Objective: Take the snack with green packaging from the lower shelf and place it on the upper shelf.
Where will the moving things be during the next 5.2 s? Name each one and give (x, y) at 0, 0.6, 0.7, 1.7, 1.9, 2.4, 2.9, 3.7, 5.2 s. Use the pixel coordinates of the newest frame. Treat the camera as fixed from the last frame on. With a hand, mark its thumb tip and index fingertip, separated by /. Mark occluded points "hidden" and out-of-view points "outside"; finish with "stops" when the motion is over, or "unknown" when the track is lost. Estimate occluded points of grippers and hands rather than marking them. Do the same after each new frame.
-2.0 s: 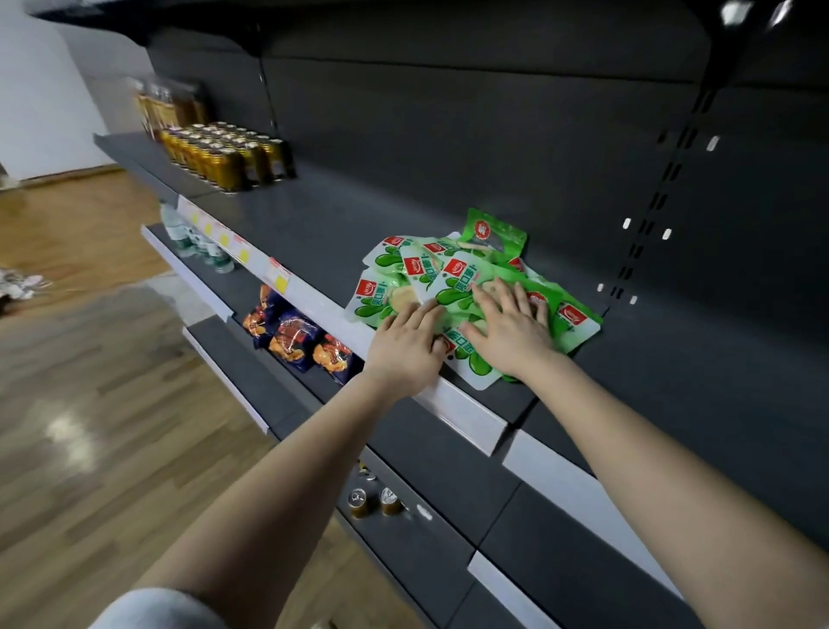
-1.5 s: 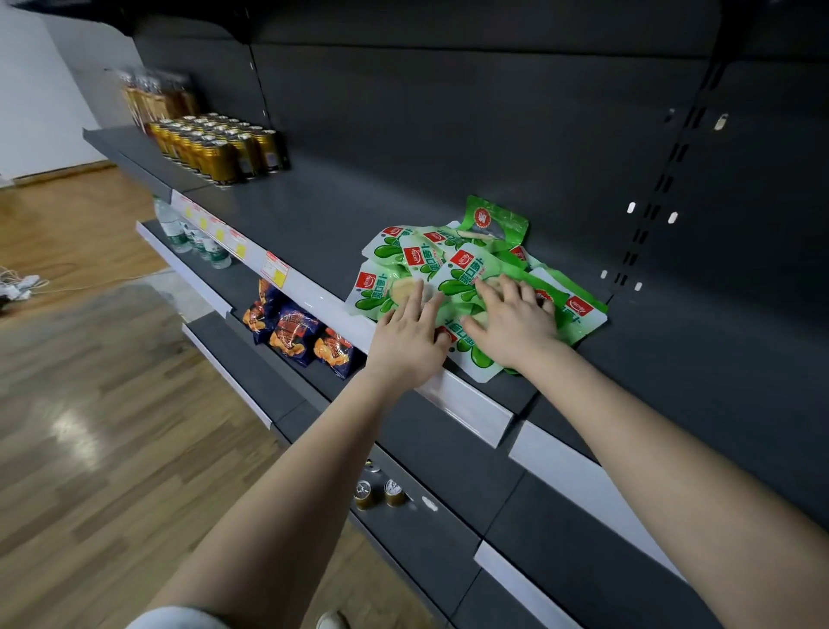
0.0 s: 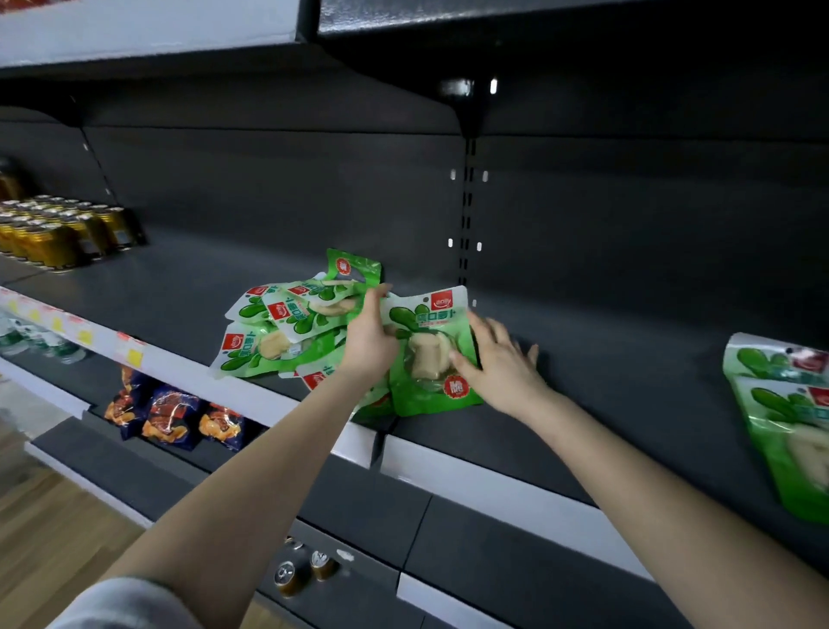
green snack pouch: (431, 353) (580, 369) (620, 381) outside outside outside outside stops
green snack pouch: (330, 372) (330, 372) (330, 372) (330, 372) (330, 372) (330, 372) (330, 372) (378, 374) (564, 327)
left hand: (381, 332)/(391, 289) (533, 320)/(532, 296) (555, 318)/(555, 305) (711, 418)/(699, 393) (711, 420)/(698, 393) (711, 421)/(701, 392) (598, 367)/(594, 349) (351, 344)/(351, 323) (507, 324)/(507, 298)
right hand: (449, 347)/(468, 307) (596, 364)/(581, 324) (637, 375)/(617, 338) outside (769, 454)/(789, 415) (755, 451)/(777, 412) (637, 377)/(642, 346) (369, 368)/(384, 331) (602, 328)/(632, 294)

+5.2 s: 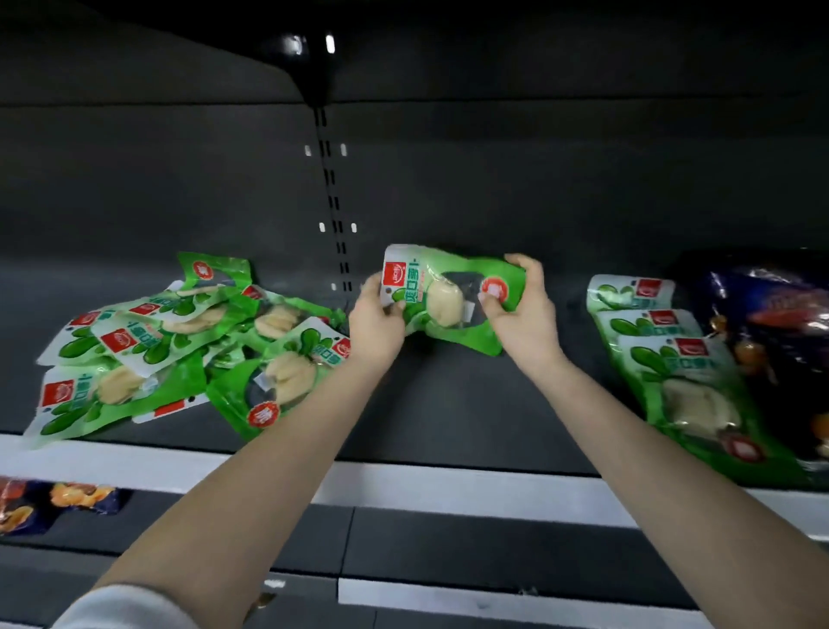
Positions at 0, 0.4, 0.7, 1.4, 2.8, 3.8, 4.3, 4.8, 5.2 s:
green snack pouch: (451, 298) (510, 304) (548, 305) (537, 314) (533, 298) stops
green snack pouch: (285, 376) (285, 376) (285, 376) (285, 376) (285, 376) (295, 388) (352, 375) (418, 350) (504, 336)
left hand: (395, 305)/(391, 278) (461, 302)/(486, 260) (499, 282)/(527, 249) (485, 325)/(498, 302) (364, 318)/(372, 295) (234, 358)/(245, 337) (317, 344)/(323, 319) (387, 330)/(375, 297) (454, 314)/(451, 286)
right hand: (484, 295)/(504, 256) (487, 349)/(491, 297) (498, 354)/(506, 310) (488, 356)/(518, 323) (396, 318)/(394, 287) (255, 377)/(255, 324) (341, 374)/(327, 344) (428, 337)/(450, 277) (526, 332)/(521, 265)

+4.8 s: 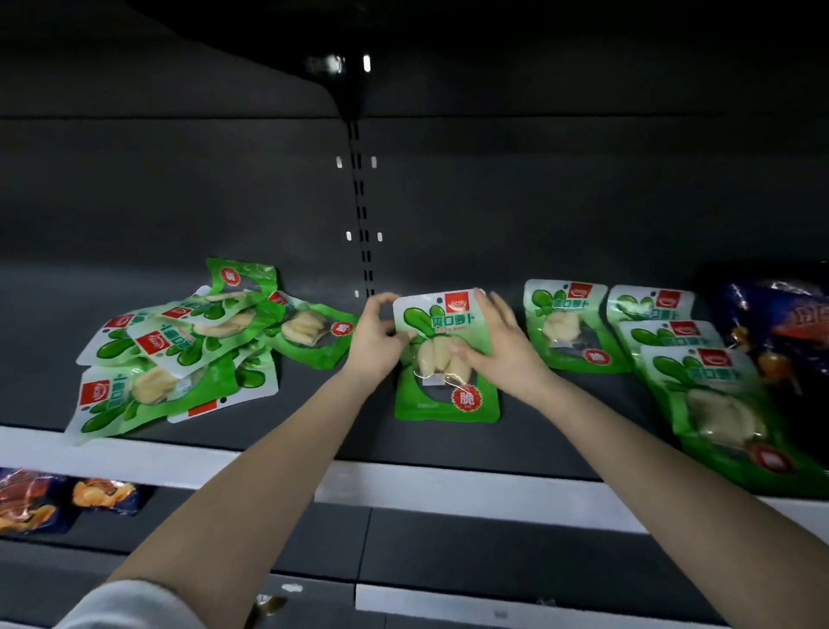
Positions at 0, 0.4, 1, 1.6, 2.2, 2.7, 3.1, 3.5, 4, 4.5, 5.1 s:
green snack pouch: (444, 357) (530, 344) (567, 347) (579, 351) (592, 351) (559, 326) stops
green snack pouch: (241, 280) (241, 280) (241, 280) (241, 280) (241, 280) (241, 280) (241, 280) (239, 285) (242, 300) (255, 318) (265, 321)
left hand: (412, 337)/(401, 304) (478, 322)/(475, 295) (504, 352)/(500, 331) (505, 354)/(501, 331) (491, 346)/(492, 326) (295, 338)/(293, 313) (211, 356)/(178, 335) (194, 355)/(161, 337) (189, 361)/(166, 337) (193, 359)/(173, 339) (197, 349)/(202, 337)
right hand: (453, 344)/(474, 286) (550, 341)/(545, 275) (542, 343)/(563, 303) (537, 350)/(557, 317) (516, 331)/(536, 298) (336, 328)/(339, 300) (225, 342)/(222, 312) (199, 329)/(203, 303) (217, 342)/(213, 318) (245, 376)/(241, 341) (242, 403)/(245, 365)

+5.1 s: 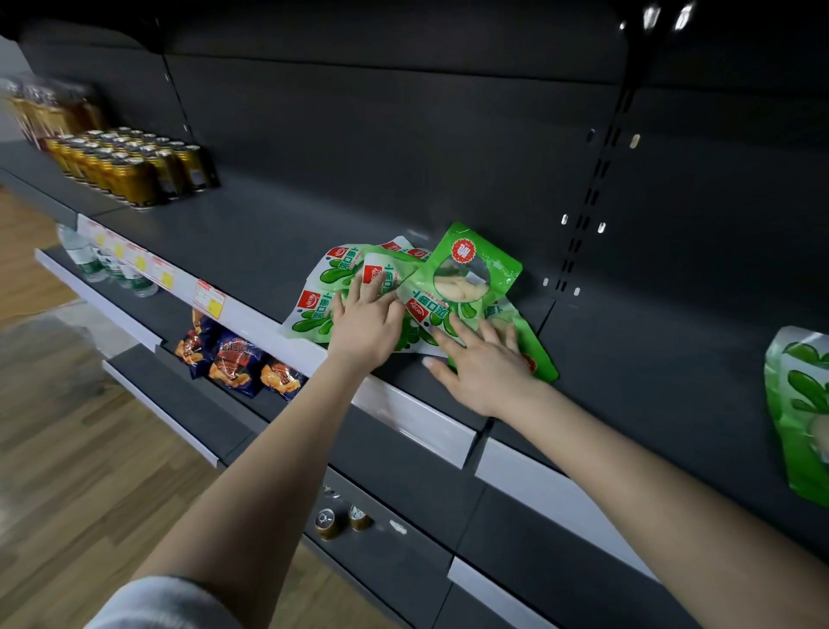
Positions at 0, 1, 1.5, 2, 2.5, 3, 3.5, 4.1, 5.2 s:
green snack pouch: (456, 285) (499, 326) (729, 380) outside outside outside outside outside outside
green snack pouch: (525, 344) (525, 344) (525, 344) (525, 344) (525, 344) (525, 344) (525, 344) (525, 344) (512, 332)
left hand: (400, 294)/(400, 283) (457, 271)/(465, 258) (619, 341)/(646, 305) (717, 391)/(736, 363) (719, 394)/(738, 363) (721, 394)/(737, 366) (718, 394)/(740, 369) (642, 359)/(661, 329) (430, 333)/(422, 290)
right hand: (425, 356)/(430, 321) (496, 309)/(509, 281) (756, 369)/(784, 352) outside (794, 439)/outside (777, 446)/(809, 407) (778, 437)/(811, 402) (691, 376)/(707, 345) (456, 336)/(484, 297)

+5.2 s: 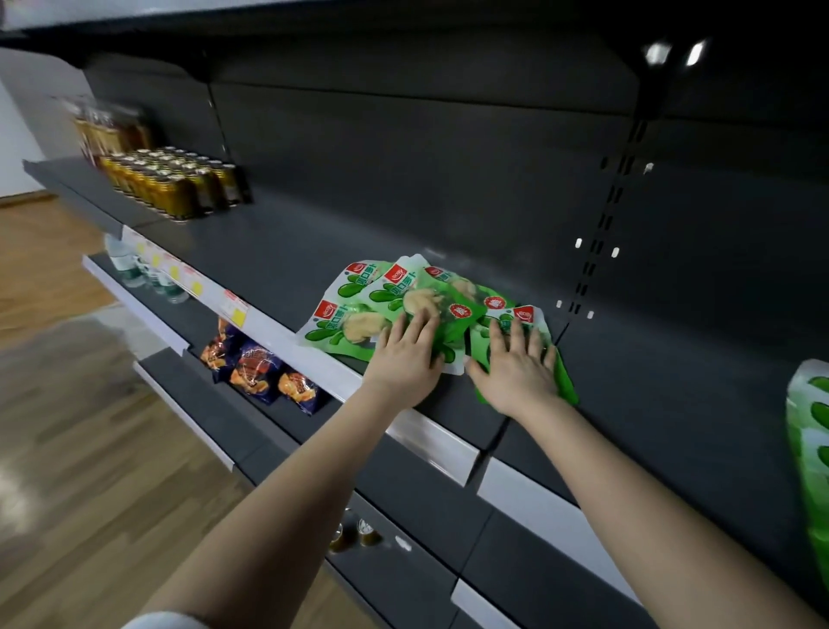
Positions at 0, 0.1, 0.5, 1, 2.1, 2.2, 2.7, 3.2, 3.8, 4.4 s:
green snack pouch: (813, 454) (813, 454) (813, 454) (813, 454) (813, 454) (813, 454) (813, 454) outside outside outside
green snack pouch: (521, 353) (529, 356) (577, 383) (649, 419) (733, 387) stops
left hand: (440, 350)/(434, 308) (440, 350)/(437, 309) (476, 364)/(474, 348) (590, 380)/(589, 353) (656, 364)/(652, 338) (656, 363)/(653, 341) (658, 363)/(653, 347) (659, 367)/(653, 352) (659, 365)/(653, 353) (656, 370)/(650, 361)
right hand: (466, 354)/(495, 317) (474, 352)/(505, 318) (530, 370)/(552, 346) (609, 407)/(626, 387) (664, 386)/(689, 360) (666, 386)/(691, 360) (752, 413)/(788, 388) (779, 413)/(807, 390) (762, 416)/(803, 396) (789, 420)/(816, 393)

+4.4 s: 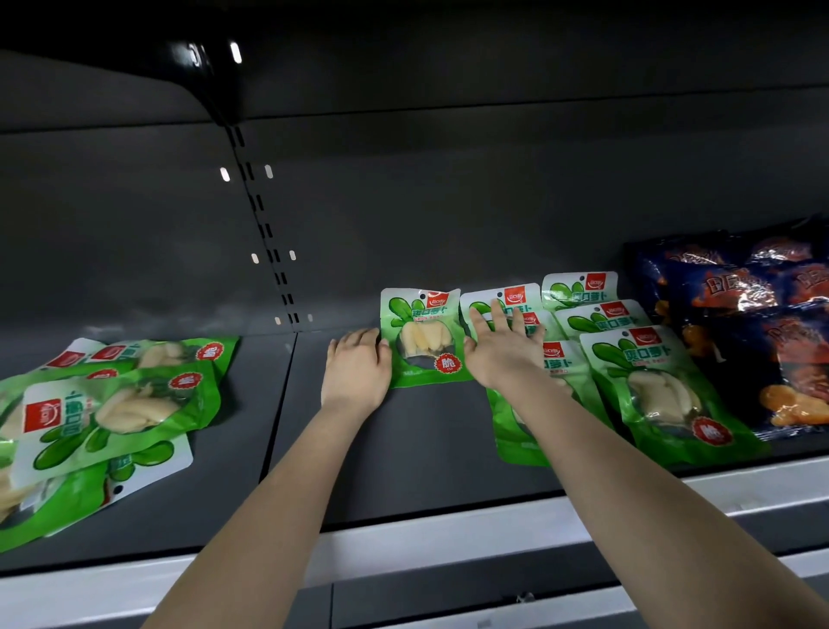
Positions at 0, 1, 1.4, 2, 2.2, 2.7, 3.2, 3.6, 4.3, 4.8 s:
green snack pouch: (118, 415) (104, 414) (89, 417) (120, 460) (160, 445) (364, 358) (427, 371) (424, 368) (428, 375) (429, 390)
left hand: (378, 341)/(375, 333) (94, 412)/(75, 383) (38, 458)/outside outside/(13, 426) (34, 450)/(70, 394) (266, 377)/(267, 324) (348, 359)/(344, 339) stops
right hand: (468, 331)/(475, 302) (149, 388)/(158, 344) (73, 437)/(96, 378) (107, 417)/(130, 367) (143, 432)/(179, 341) (382, 331)/(381, 286) (446, 355)/(451, 276) (375, 351)/(401, 307) (376, 354)/(400, 313) (379, 358)/(402, 314)

